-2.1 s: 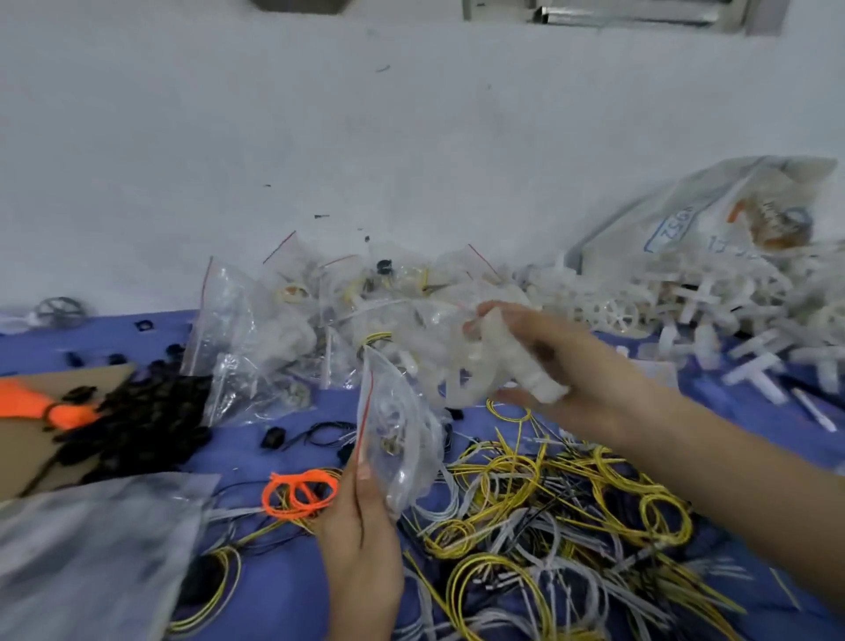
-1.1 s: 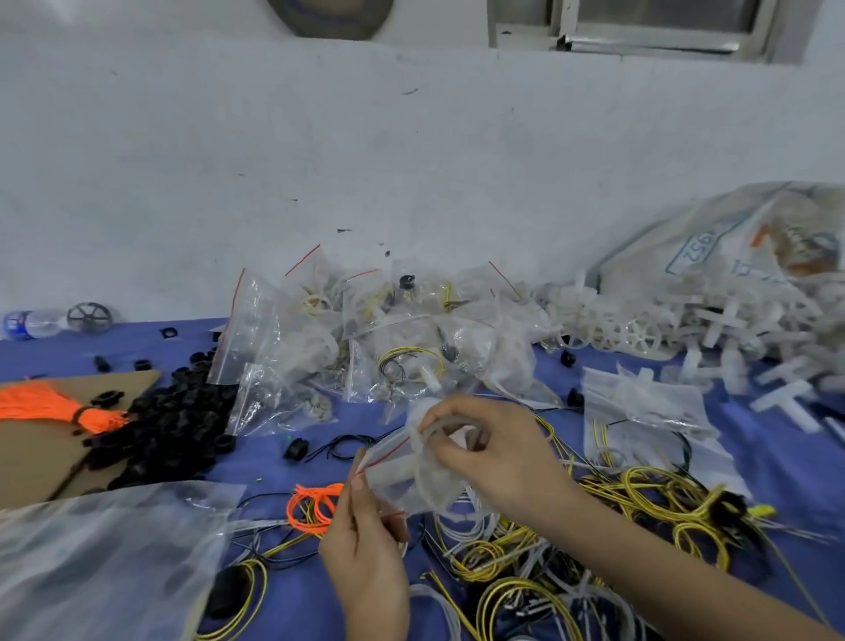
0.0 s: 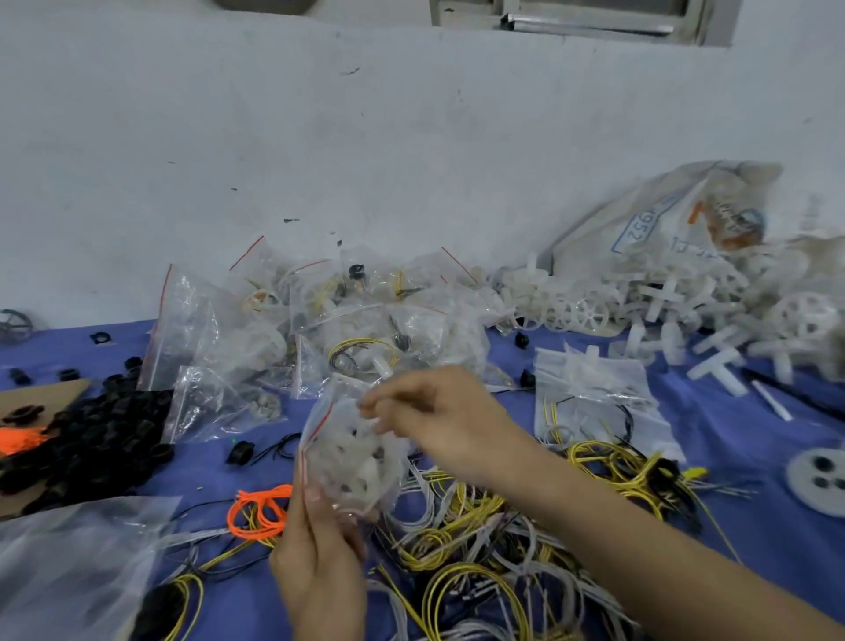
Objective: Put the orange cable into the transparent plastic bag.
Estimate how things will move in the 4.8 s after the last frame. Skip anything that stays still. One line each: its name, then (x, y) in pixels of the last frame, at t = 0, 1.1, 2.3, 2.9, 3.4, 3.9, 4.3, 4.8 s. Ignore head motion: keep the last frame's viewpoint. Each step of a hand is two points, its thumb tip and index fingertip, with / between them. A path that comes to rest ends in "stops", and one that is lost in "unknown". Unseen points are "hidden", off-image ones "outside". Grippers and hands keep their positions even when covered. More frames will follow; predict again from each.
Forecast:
coiled yellow cable: (465, 509) (481, 488) (610, 326) (562, 354) (524, 375) (668, 347) (717, 490) (713, 498)
coiled grey cable: (416, 500) (416, 500) (416, 500) (426, 499) (530, 359) hidden hidden hidden
coiled black cable: hidden (677, 520) (677, 520) (677, 520) (677, 520) (677, 520) (681, 499) (678, 493)
left hand: (311, 476)/(296, 443) (310, 480)/(327, 448) (311, 483)/(323, 452) (312, 481)/(330, 457) (309, 480)/(321, 448) (310, 475)/(319, 454) (307, 475)/(323, 451) (312, 475)/(349, 471)
right hand: (380, 407)/(359, 410) (502, 475)/(487, 467) (611, 306)/(599, 271) (445, 468)/(449, 461) (525, 335)/(527, 318) (634, 363)/(617, 361) (670, 458)/(675, 466) (668, 495)/(662, 464)

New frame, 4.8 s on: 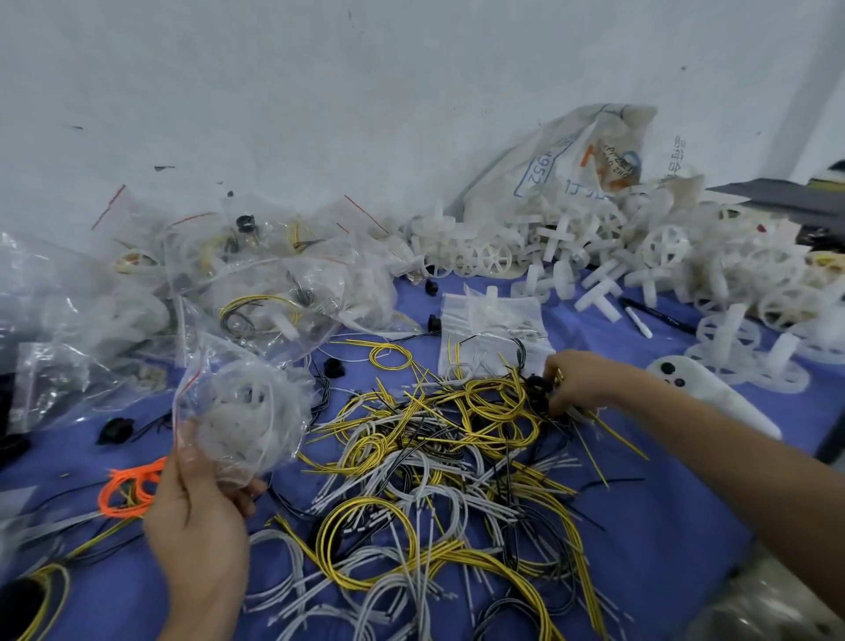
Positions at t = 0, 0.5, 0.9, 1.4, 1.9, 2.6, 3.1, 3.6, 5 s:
clear zip bag with red seal: (242, 412) (243, 411) (242, 408) (243, 409) (245, 406) (236, 409) (227, 408) (229, 427) (290, 411)
white plastic wheel parts: (244, 420) (245, 419) (244, 417) (246, 418) (248, 415) (245, 425) (232, 416) hidden (280, 501)
coiled yellow cable: (581, 407) (572, 325) (559, 280) (588, 290) (526, 353) (275, 303) (238, 326) (253, 430) (275, 401)
coiled grey cable: hidden hidden hidden hidden hidden (254, 310) (224, 286) hidden (291, 423)
coiled black cable: (552, 407) (542, 336) (540, 303) (581, 290) (505, 335) (244, 310) (200, 297) (221, 397) (282, 436)
left hand: (183, 439)/(227, 429) (181, 445)/(194, 410) (173, 443)/(205, 420) (175, 441)/(214, 424) (185, 439)/(213, 412) (188, 442)/(205, 402) (190, 439)/(238, 426) (184, 420)/(196, 364) (213, 320)/(177, 323)
right hand: (549, 411)/(546, 386) (540, 322)/(533, 322) (541, 282)/(534, 277) (589, 269)/(585, 262) (489, 322)/(478, 276) (271, 304)/(282, 348) (229, 305)/(236, 312) (255, 394)/(250, 413) (362, 338)/(357, 301)

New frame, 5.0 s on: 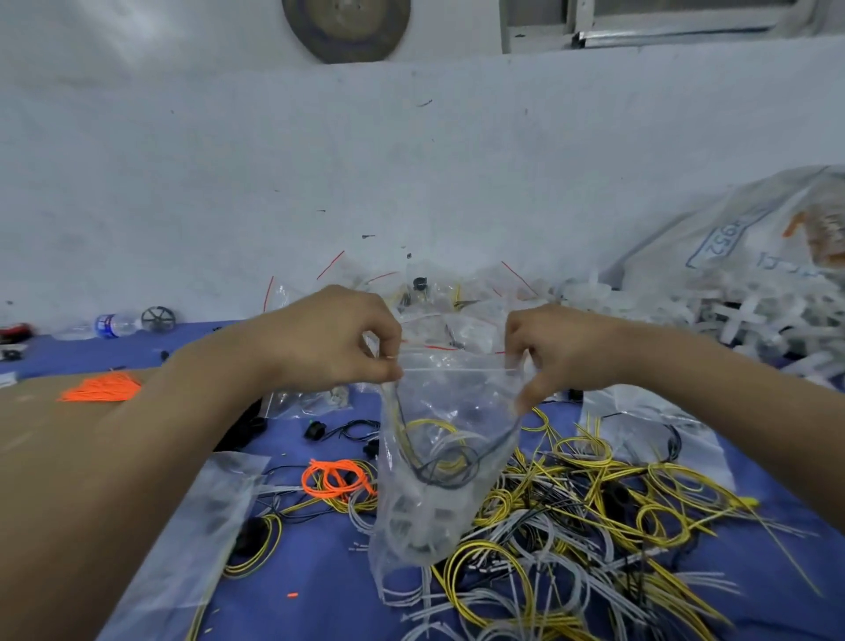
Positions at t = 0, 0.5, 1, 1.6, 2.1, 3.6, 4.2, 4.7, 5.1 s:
clear zip bag with red seal: (445, 449) (465, 409) (466, 415) (477, 434) (475, 432) (452, 444) (469, 435) (470, 410) (454, 279)
white plastic wheel parts: (429, 518) (468, 472) (465, 477) (472, 482) (469, 481) (457, 490) (468, 488) (455, 480) hidden
coiled yellow cable: (436, 439) (448, 413) (445, 422) (460, 428) (458, 426) (424, 445) (439, 440) (417, 413) hidden
coiled grey cable: (452, 460) (474, 424) (475, 433) (485, 446) (485, 443) (464, 460) (474, 456) (443, 429) hidden
coiled black cable: (446, 468) (458, 433) (456, 442) (470, 453) (469, 451) (451, 469) (461, 466) (435, 439) hidden
clear zip bag with red seal: (185, 549) (185, 549) (185, 549) (185, 549) (185, 549) (185, 549) (185, 549) (185, 549) (107, 543)
left hand: (408, 373)/(390, 374) (384, 345)/(389, 347) (389, 359)/(421, 313) (433, 362)/(456, 321) (436, 365)/(442, 369) (461, 382)/(452, 388) (403, 382)/(371, 392) (267, 459)/(247, 454) (254, 498)/(216, 498)
right hand: (507, 401)/(506, 367) (544, 330)/(539, 325) (543, 340)/(517, 313) (446, 364)/(447, 367) (445, 363)/(450, 361) (467, 378)/(478, 376) (541, 367)/(588, 368) (461, 422)/(463, 433) (476, 268)/(480, 271)

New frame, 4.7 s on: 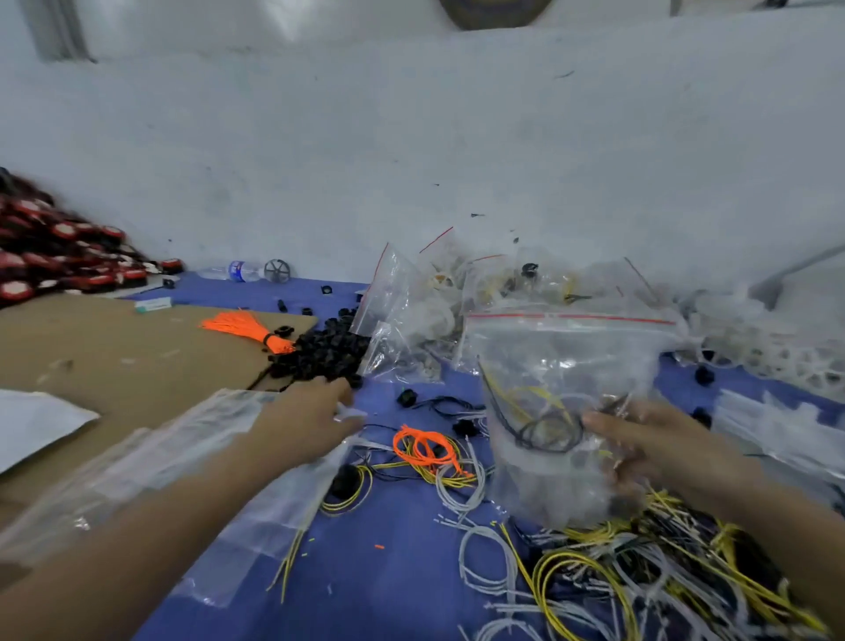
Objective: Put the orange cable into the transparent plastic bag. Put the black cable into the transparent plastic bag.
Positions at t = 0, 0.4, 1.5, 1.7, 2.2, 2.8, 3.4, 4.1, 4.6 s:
clear zip bag with red seal: (565, 412) (569, 270) (574, 275) stops
clear zip bag with red seal: (244, 489) (246, 449) (592, 329) (631, 367) (625, 351) (628, 341) (443, 245) (389, 265) (501, 265)
coiled black cable: (449, 406) (449, 406) (449, 406) (449, 406) (449, 406) (449, 406) (449, 406) (439, 403) (591, 328)
left hand: (369, 414)/(351, 405) (350, 447)/(317, 439) (638, 433)/(624, 436) (560, 355)/(567, 361) (515, 379)/(517, 366) (518, 374)/(503, 368) (388, 315)/(404, 317) (394, 349)/(396, 349) (463, 352)/(476, 358)
right hand: (580, 422)/(577, 435) (621, 257)/(619, 262) (578, 335)/(536, 367) (595, 374)/(569, 373) (611, 395)/(591, 400) (630, 395)/(577, 384) (579, 372)/(577, 365) (450, 375)/(433, 361) (603, 321)/(604, 318)

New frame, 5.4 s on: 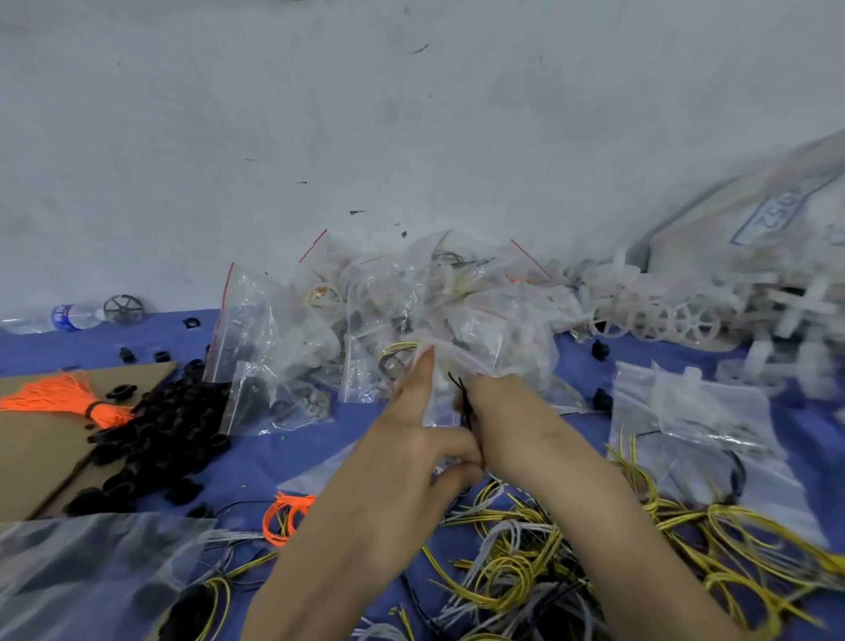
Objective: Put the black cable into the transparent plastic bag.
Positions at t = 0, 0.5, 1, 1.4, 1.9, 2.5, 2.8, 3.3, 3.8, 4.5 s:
clear zip bag with red seal: (429, 410) (417, 401) (349, 367) (330, 376) (338, 379) (352, 385) (366, 389) (413, 409) (469, 411) (392, 443)
coiled black cable: (465, 399) (456, 409) (389, 354) (362, 352) (361, 355) (364, 387) (367, 377) hidden hidden (425, 512)
coiled grey cable: (502, 549) (502, 549) (502, 549) (492, 548) (436, 406) (361, 409) (366, 406) hidden hidden (397, 506)
coiled yellow cable with grey strands: (508, 571) (508, 571) (508, 571) (508, 571) (508, 571) (500, 555) (558, 347) (583, 175) (425, 385) (413, 481)
left hand: (482, 463)/(493, 474) (462, 450)/(465, 467) (375, 398)/(379, 413) (348, 389)/(353, 394) (341, 381)/(349, 391) (357, 374)/(366, 388) (364, 396)/(376, 402) (445, 437)/(450, 450) (506, 486)/(511, 513) (337, 366)/(341, 384)
right hand: (467, 412)/(453, 395) (458, 411)/(436, 375) (488, 323)/(468, 302) (503, 530)/(498, 510) (468, 406)/(453, 414) (497, 562)/(512, 562) (552, 348)/(547, 332) (552, 183)/(560, 178) (478, 452)/(477, 449) (583, 362)/(565, 362)

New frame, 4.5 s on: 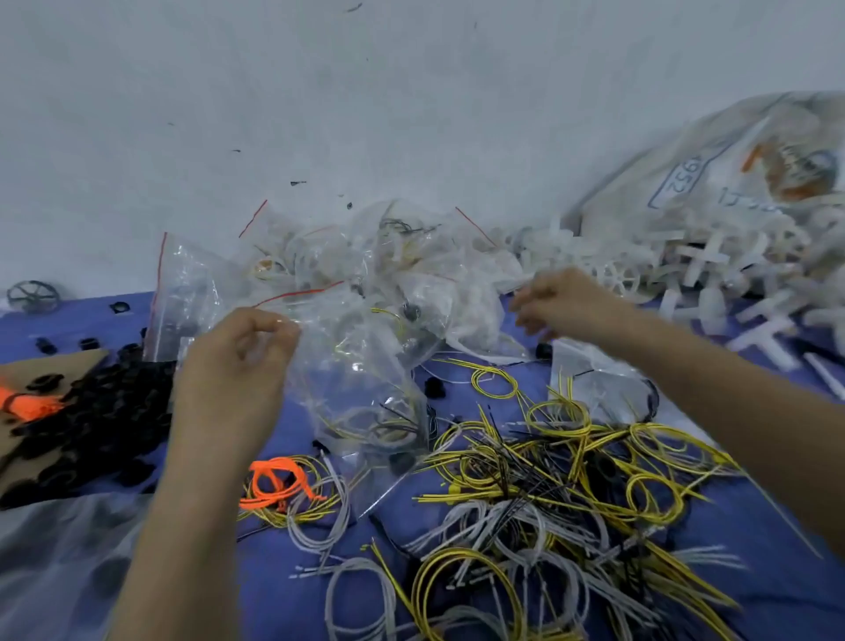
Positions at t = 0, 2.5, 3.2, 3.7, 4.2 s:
clear zip bag with red seal: (354, 390) (326, 385) (385, 376) (455, 401) hidden
coiled black cable: (389, 434) (369, 422) hidden hidden hidden
coiled grey cable: (363, 430) (338, 403) hidden hidden hidden
coiled yellow cable with grey strands: (376, 423) (354, 401) (400, 425) hidden hidden
small clear bag of metal parts: hidden (445, 307) (484, 176) (457, 445) hidden
left hand: (293, 321)/(299, 336) (242, 336)/(244, 348) (402, 359)/(408, 347) (476, 407)/(479, 380) unknown
right hand: (524, 310)/(509, 313) (440, 305)/(439, 302) (457, 151)/(437, 172) (465, 329)/(440, 351) unknown

